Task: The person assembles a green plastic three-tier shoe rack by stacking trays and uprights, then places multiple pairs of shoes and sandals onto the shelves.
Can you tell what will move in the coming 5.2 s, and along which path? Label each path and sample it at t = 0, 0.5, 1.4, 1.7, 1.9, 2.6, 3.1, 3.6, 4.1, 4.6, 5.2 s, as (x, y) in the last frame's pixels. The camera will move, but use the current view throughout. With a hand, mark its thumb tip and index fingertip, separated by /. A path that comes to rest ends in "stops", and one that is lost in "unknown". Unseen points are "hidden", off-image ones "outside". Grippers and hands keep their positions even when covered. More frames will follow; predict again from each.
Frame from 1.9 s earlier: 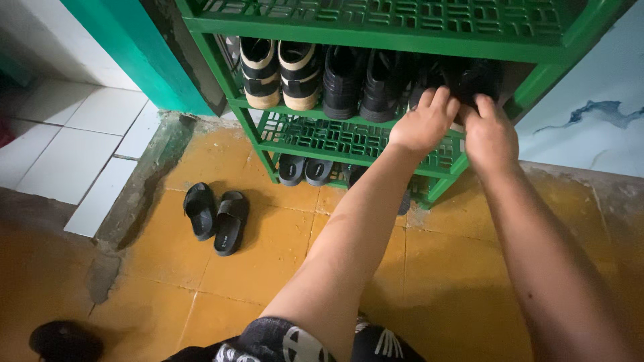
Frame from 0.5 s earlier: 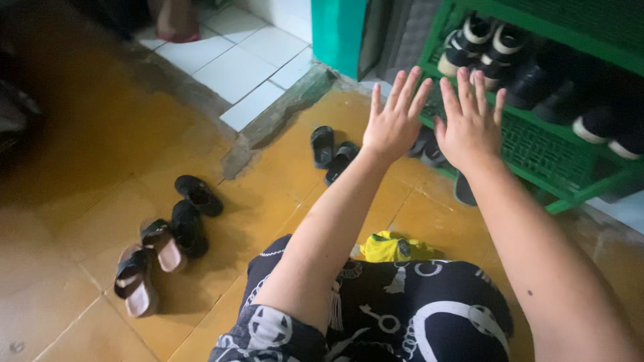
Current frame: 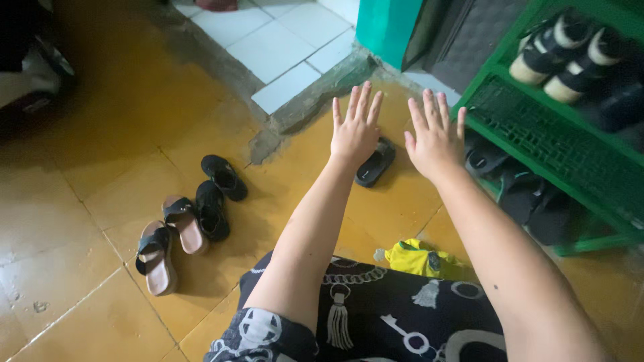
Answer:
black slide sandal: (376, 163) (376, 163) (372, 165) (371, 166) (371, 167) (375, 158) (430, 137) (521, 133) stops
left hand: (376, 132)/(380, 92) (345, 142)/(349, 118) (349, 175)/(349, 170) (348, 174)/(347, 170) (349, 174)/(347, 168) (354, 172)/(355, 160) (387, 155)/(393, 137) (404, 158)/(416, 135) (390, 163)/(399, 139) (377, 166)/(384, 141) (353, 167)/(358, 148)
right hand: (408, 135)/(413, 99) (380, 160)/(380, 136) (359, 196)/(362, 188) (355, 202)/(358, 189) (357, 202)/(359, 190) (371, 188)/(372, 178) (412, 174)/(416, 165) (488, 167)/(498, 156) (500, 162)/(508, 155) (487, 163)/(498, 146) (390, 165)/(393, 155)

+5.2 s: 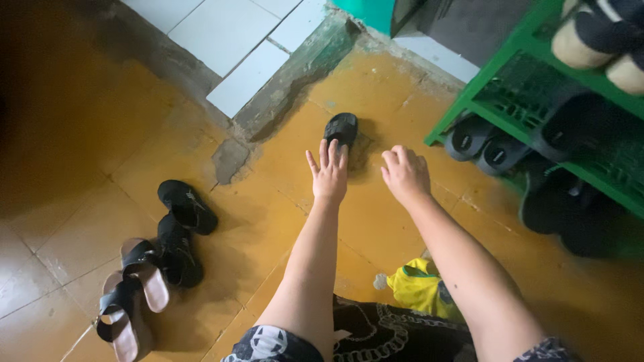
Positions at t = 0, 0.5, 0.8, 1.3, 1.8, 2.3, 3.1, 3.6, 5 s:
black slide sandal: (569, 125) (569, 125) (569, 125) (569, 125) (569, 125) (569, 125) (569, 125) (558, 100) (582, 127)
black slide sandal: (340, 136) (340, 136) (333, 146) (345, 147) (423, 127) (476, 126) (503, 84) (506, 84) (546, 102)
left hand: (339, 172)/(342, 147) (329, 181)/(329, 174) (333, 181)/(330, 169) (348, 171)/(349, 155) (409, 159)/(409, 150) (449, 160)/(451, 152) (474, 124)/(480, 111) (483, 108)/(485, 98) (347, 161)/(319, 114)
right hand: (384, 169)/(386, 157) (366, 174)/(365, 164) (373, 174)/(373, 163) (402, 178)/(402, 167) (462, 176)/(469, 158) (512, 183)/(539, 141) (530, 163)/(557, 118) (521, 138)/(537, 122) (364, 167)/(362, 119)

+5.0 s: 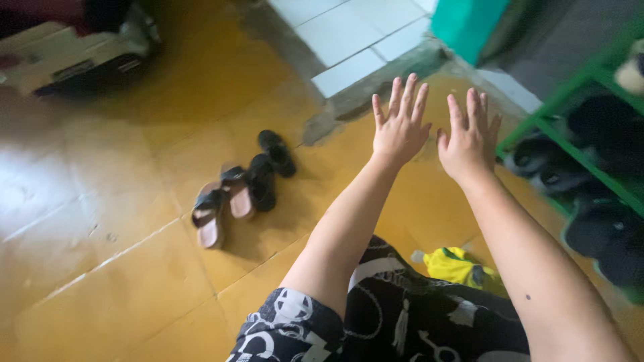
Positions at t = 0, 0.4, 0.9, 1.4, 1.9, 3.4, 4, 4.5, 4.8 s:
black lace-up shoe: (262, 182) (262, 182) (262, 182) (265, 191) (268, 197) (447, 158) (592, 186) (630, 180) (615, 172)
black lace-up shoe: (276, 153) (276, 153) (276, 153) (276, 153) (285, 175) (473, 176) (620, 226) outside outside
left hand: (428, 129)/(423, 86) (345, 145)/(329, 112) (286, 191)/(272, 175) (281, 211)/(271, 208) (278, 227)/(279, 229) (448, 174)/(452, 167) (569, 205)/(583, 200) (592, 205)/(610, 201) (588, 197)/(600, 192)
right hand: (441, 136)/(453, 97) (352, 151)/(347, 119) (307, 183)/(298, 165) (304, 203)/(297, 194) (309, 207)/(303, 204) (471, 180)/(467, 162) (609, 225)/(608, 209) outside (635, 222)/(642, 211)

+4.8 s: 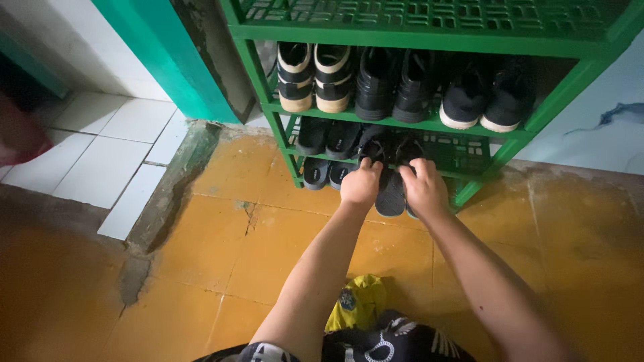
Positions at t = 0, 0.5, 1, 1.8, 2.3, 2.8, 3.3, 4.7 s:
black lace-up shoe: (373, 147) (376, 145) (377, 145) (376, 145) (375, 143) (371, 147) (380, 144) (387, 146)
black lace-up shoe: (408, 151) (412, 146) (412, 145) (411, 142) (407, 140) (404, 140) (408, 138) (415, 152)
left hand: (373, 177)/(377, 168) (379, 173)/(383, 159) (367, 178)/(375, 148) (368, 170)/(374, 139) (367, 165)/(374, 131) (350, 146)/(347, 128) (371, 127)/(369, 130) (391, 161)/(378, 129)
right hand: (405, 179)/(401, 169) (406, 178)/(400, 167) (402, 183)/(409, 145) (404, 173)/(412, 144) (403, 168)/(408, 131) (397, 172)/(410, 130) (400, 169)/(411, 127) (403, 179)/(418, 134)

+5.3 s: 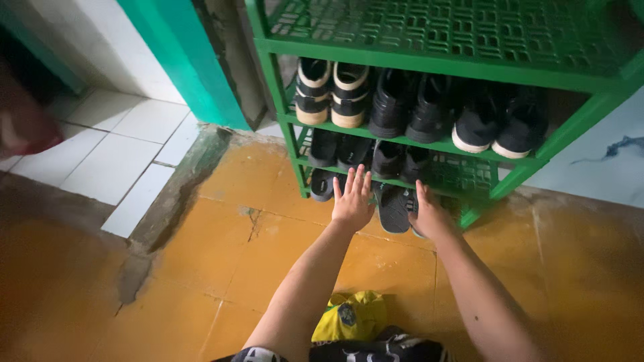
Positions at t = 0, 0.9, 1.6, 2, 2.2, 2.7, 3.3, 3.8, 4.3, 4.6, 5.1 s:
tan sandal with black straps: hidden outside outside outside outside outside outside outside (171, 331) (179, 322) (175, 300)
tan sandal with black straps: hidden outside outside outside outside outside outside outside (143, 346) (149, 339) (142, 336)
left hand: (373, 204)/(367, 172) (236, 254)/(205, 218) outside/(33, 360) outside outside outside outside outside (185, 323)/(186, 320) (190, 317)/(191, 316) (203, 289)/(202, 292)
right hand: (410, 215)/(420, 179) (247, 250)/(233, 209) outside/(61, 341) outside outside outside outside outside/(128, 345) (234, 331)/(226, 315) (228, 346)/(224, 317) (217, 333)/(218, 294)

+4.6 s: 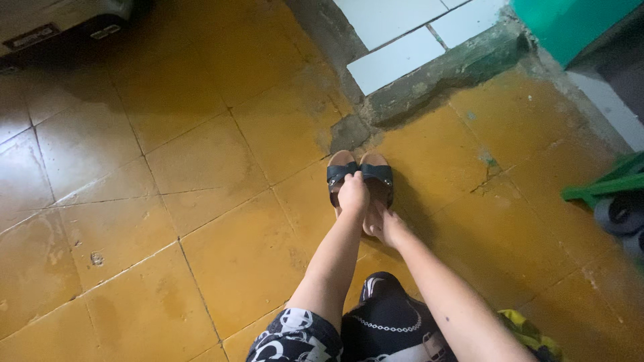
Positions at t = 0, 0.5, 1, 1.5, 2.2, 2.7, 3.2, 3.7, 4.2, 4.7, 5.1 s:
tan sandal with black straps: (376, 190) (396, 172) (487, 169) outside outside hidden hidden hidden hidden hidden hidden
left hand: (360, 181)/(359, 180) (395, 171)/(390, 172) (471, 152)/(460, 152) (613, 166)/(590, 159) outside outside outside outside outside outside outside
right hand: (374, 229)/(379, 202) (378, 215)/(399, 184) (453, 209)/(489, 186) (582, 255)/outside outside outside outside outside outside outside outside

